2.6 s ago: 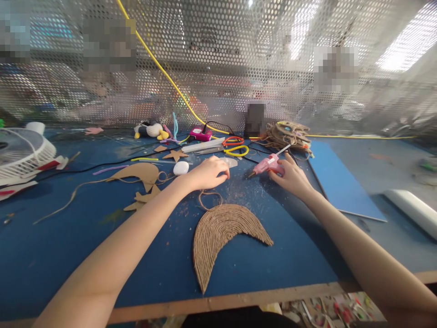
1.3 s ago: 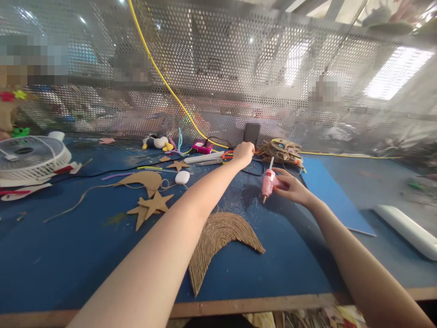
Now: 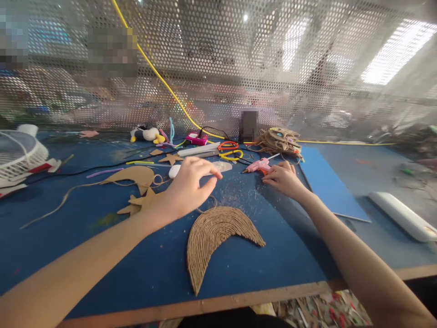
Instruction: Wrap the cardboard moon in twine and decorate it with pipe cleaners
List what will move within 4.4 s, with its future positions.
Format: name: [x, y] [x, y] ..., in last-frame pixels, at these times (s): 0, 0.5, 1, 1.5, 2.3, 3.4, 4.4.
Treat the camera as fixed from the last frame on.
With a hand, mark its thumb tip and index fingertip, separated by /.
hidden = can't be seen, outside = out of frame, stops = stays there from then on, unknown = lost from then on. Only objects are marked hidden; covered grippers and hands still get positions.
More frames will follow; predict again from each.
left hand: [214, 176]/[221, 180] [201, 200]/[211, 198] [196, 201]/[198, 205] [192, 199]/[187, 200] [194, 202]/[191, 205] [195, 202]/[192, 205] [197, 203]/[195, 208]
right hand: [264, 181]/[262, 181] [264, 176]/[262, 177] [227, 164]/[228, 167] [241, 177]/[239, 180] [247, 183]/[240, 185] [247, 180]/[249, 181] [256, 186]/[260, 189]

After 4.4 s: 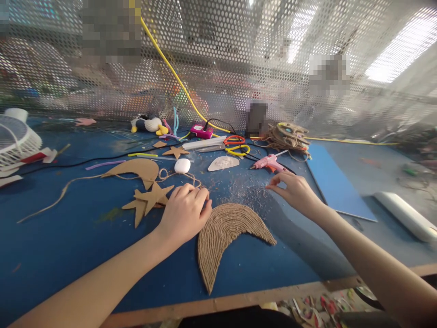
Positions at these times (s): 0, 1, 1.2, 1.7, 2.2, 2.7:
twine-wrapped cardboard moon: [223, 225] [223, 225] [223, 225] [224, 227] [234, 222] [234, 218]
left hand: [207, 200]/[205, 204] [213, 209]/[209, 212] [212, 210]/[212, 211] [209, 203]/[212, 202] [207, 196]/[210, 196] [172, 130]/[170, 127]
right hand: [268, 183]/[271, 186] [225, 156]/[219, 159] [228, 164]/[232, 164] [249, 235]/[240, 202] [255, 212]/[229, 193] [260, 149]/[245, 148]

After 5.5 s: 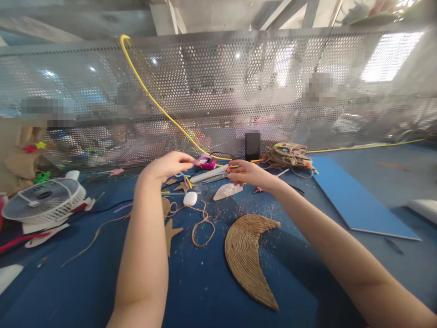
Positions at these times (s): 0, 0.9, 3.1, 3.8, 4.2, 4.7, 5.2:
scissors with red and yellow handles: [229, 170] [229, 170] [229, 175] [273, 181] [294, 224] [281, 232] [282, 239]
purple pipe cleaner coil: hidden [229, 183] [201, 177] [240, 162] [224, 197] [235, 208] [235, 204]
right hand: [230, 176]/[226, 168] [234, 184]/[232, 181] [230, 177]/[229, 172] [263, 182]/[278, 187] [287, 236]/[303, 231] [274, 241]/[293, 242] [272, 245]/[292, 254]

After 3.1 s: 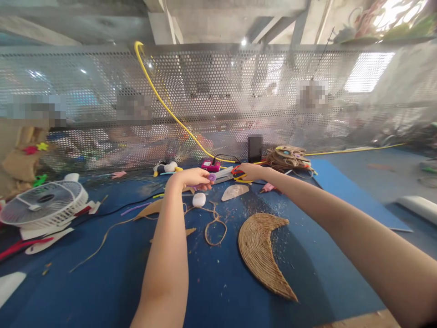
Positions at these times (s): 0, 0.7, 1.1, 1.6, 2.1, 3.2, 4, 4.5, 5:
pink hot glue gun: [268, 188] [268, 188] [268, 188] [268, 188] [268, 188] [268, 188] [268, 188] [268, 188] [279, 185]
scissors with red and yellow handles: [236, 176] [283, 179] [305, 218] [293, 227] [294, 234] [235, 179] stops
purple pipe cleaner coil: [212, 177] [256, 161] [237, 195] [248, 205] [248, 202] [256, 198] [258, 205] [250, 218] [254, 211]
short purple pipe cleaner piece: hidden hidden hidden hidden hidden [235, 202] [218, 195] [221, 198] [221, 198]
left hand: [213, 185]/[212, 186] [256, 168]/[255, 172] [244, 204]/[243, 206] [247, 214]/[247, 218] [249, 217]/[248, 224] [236, 208]/[235, 203] [245, 205]/[245, 197] [249, 219]/[252, 218] [253, 214]/[252, 208]
right hand: [237, 177]/[236, 173] [274, 180]/[287, 185] [299, 230]/[313, 226] [287, 236]/[305, 236] [286, 240]/[304, 248] [238, 179]/[232, 175] [257, 201]/[257, 203] [277, 230]/[268, 217] [279, 190]/[287, 191]

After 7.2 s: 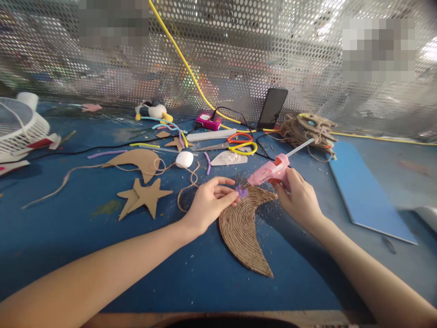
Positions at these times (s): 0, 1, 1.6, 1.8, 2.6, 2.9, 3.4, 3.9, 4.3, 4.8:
pink hot glue gun: [272, 170] [272, 170] [274, 171] [283, 164] [282, 171] stops
purple pipe cleaner coil: [242, 192] [242, 192] [242, 191] [243, 191] [249, 202] [251, 200] [238, 222] [233, 220] [234, 219] [235, 215]
left hand: [241, 193]/[234, 186] [240, 193]/[234, 186] [240, 193]/[233, 187] [241, 193]/[233, 187] [246, 202]/[238, 190] [233, 184]/[231, 186] [224, 225]/[230, 227] [223, 238]/[232, 230] [220, 239]/[240, 225] [223, 240]/[239, 223]
right hand: [275, 183]/[281, 185] [279, 181]/[282, 184] [283, 179]/[284, 176] [281, 176]/[289, 169] [261, 203]/[254, 203] [258, 198]/[254, 198] [238, 218]/[243, 223] [237, 213]/[242, 214] [248, 230]/[237, 226] [250, 231]/[236, 224]

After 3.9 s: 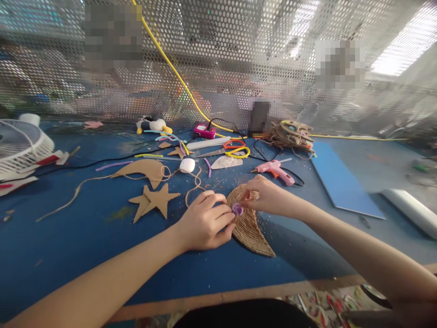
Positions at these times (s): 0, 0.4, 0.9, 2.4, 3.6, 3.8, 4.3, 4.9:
left hand: [231, 224]/[238, 217] [229, 226]/[244, 213] [231, 227]/[243, 212] [236, 230]/[242, 213] [237, 233]/[242, 213] [237, 232]/[242, 213] [235, 230]/[244, 210] [236, 228]/[240, 207]
right hand: [240, 204]/[244, 206] [251, 218]/[241, 215] [252, 218]/[240, 213] [253, 216]/[244, 212] [252, 217]/[242, 211] [252, 216]/[242, 209] [255, 212]/[247, 208] [252, 218]/[241, 212]

